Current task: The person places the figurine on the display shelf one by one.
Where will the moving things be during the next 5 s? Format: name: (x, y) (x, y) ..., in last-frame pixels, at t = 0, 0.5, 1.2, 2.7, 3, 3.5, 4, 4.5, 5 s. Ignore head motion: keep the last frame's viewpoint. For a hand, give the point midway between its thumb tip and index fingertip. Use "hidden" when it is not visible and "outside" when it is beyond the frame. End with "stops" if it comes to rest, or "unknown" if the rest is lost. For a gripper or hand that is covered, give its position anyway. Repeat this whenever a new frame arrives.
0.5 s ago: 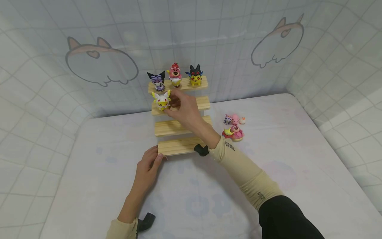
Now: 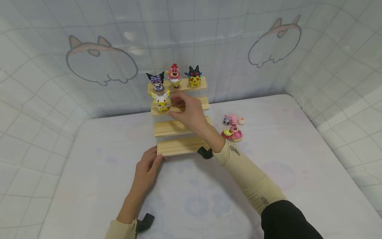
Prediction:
pink bear cake figurine: (236, 133) (236, 133) (236, 133) (237, 133) (236, 133) (236, 133) (239, 132) (243, 125) (239, 122)
right hand: (164, 105) (176, 113) (184, 121) (230, 133) (230, 133) (229, 133) (232, 132) (237, 124) (233, 122)

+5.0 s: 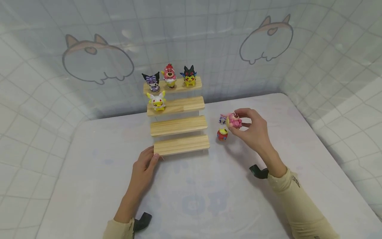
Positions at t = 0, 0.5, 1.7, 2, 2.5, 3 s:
pink bear cake figurine: (234, 121) (223, 117) (179, 109) (178, 106) (176, 105) (174, 103)
right hand: (228, 120) (216, 116) (169, 107) (169, 105) stops

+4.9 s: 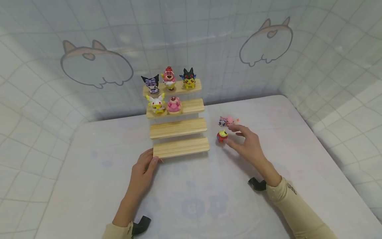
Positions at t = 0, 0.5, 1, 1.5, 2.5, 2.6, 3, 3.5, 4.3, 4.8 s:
green alien figurine in red suit: (223, 137) (223, 136) (225, 135) (226, 129) (207, 103) (205, 101) (198, 100) (196, 101) (192, 99) (192, 98)
right hand: (223, 135) (218, 138) (220, 137) (221, 131) (202, 105) (199, 103) (191, 101) (190, 102) (191, 103) (203, 112)

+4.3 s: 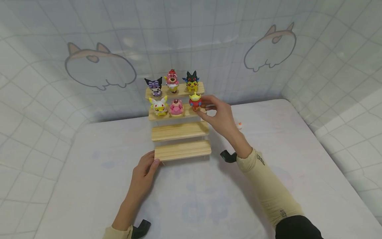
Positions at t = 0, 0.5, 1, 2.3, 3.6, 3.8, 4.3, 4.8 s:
small white bunny figurine: (239, 125) hidden hidden (244, 119) (189, 128) (182, 129) (166, 130) (163, 130)
right hand: (194, 105) (206, 116) (226, 113) (239, 119) (182, 129) (174, 129) (159, 130) (155, 131)

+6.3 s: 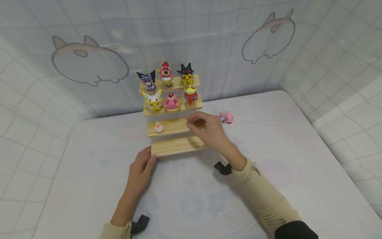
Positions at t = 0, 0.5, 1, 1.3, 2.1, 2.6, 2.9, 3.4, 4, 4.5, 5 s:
small pink pig figurine: (229, 118) (229, 118) (229, 118) (229, 117) (230, 115) (225, 109) (217, 111) (201, 119) (186, 125) (176, 124) (175, 124)
right hand: (182, 123) (210, 110) (224, 110) (224, 117) (226, 114) (221, 108) (212, 111) (197, 119) (180, 126) (169, 124) (169, 125)

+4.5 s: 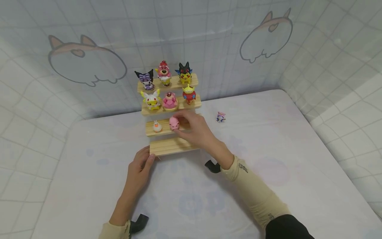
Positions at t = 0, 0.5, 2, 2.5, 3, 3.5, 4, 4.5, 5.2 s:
tiny purple figurine with pink hat: (221, 117) (221, 117) (221, 116) (220, 116) (217, 112) (206, 115) (199, 118) (192, 119) (191, 120)
left hand: (149, 158) (149, 158) (149, 158) (149, 158) (149, 158) (149, 157) (149, 157) (149, 157) (151, 131)
right hand: (168, 124) (168, 125) (216, 114) (216, 117) (212, 111) (200, 114) (191, 118) (185, 119) (183, 120)

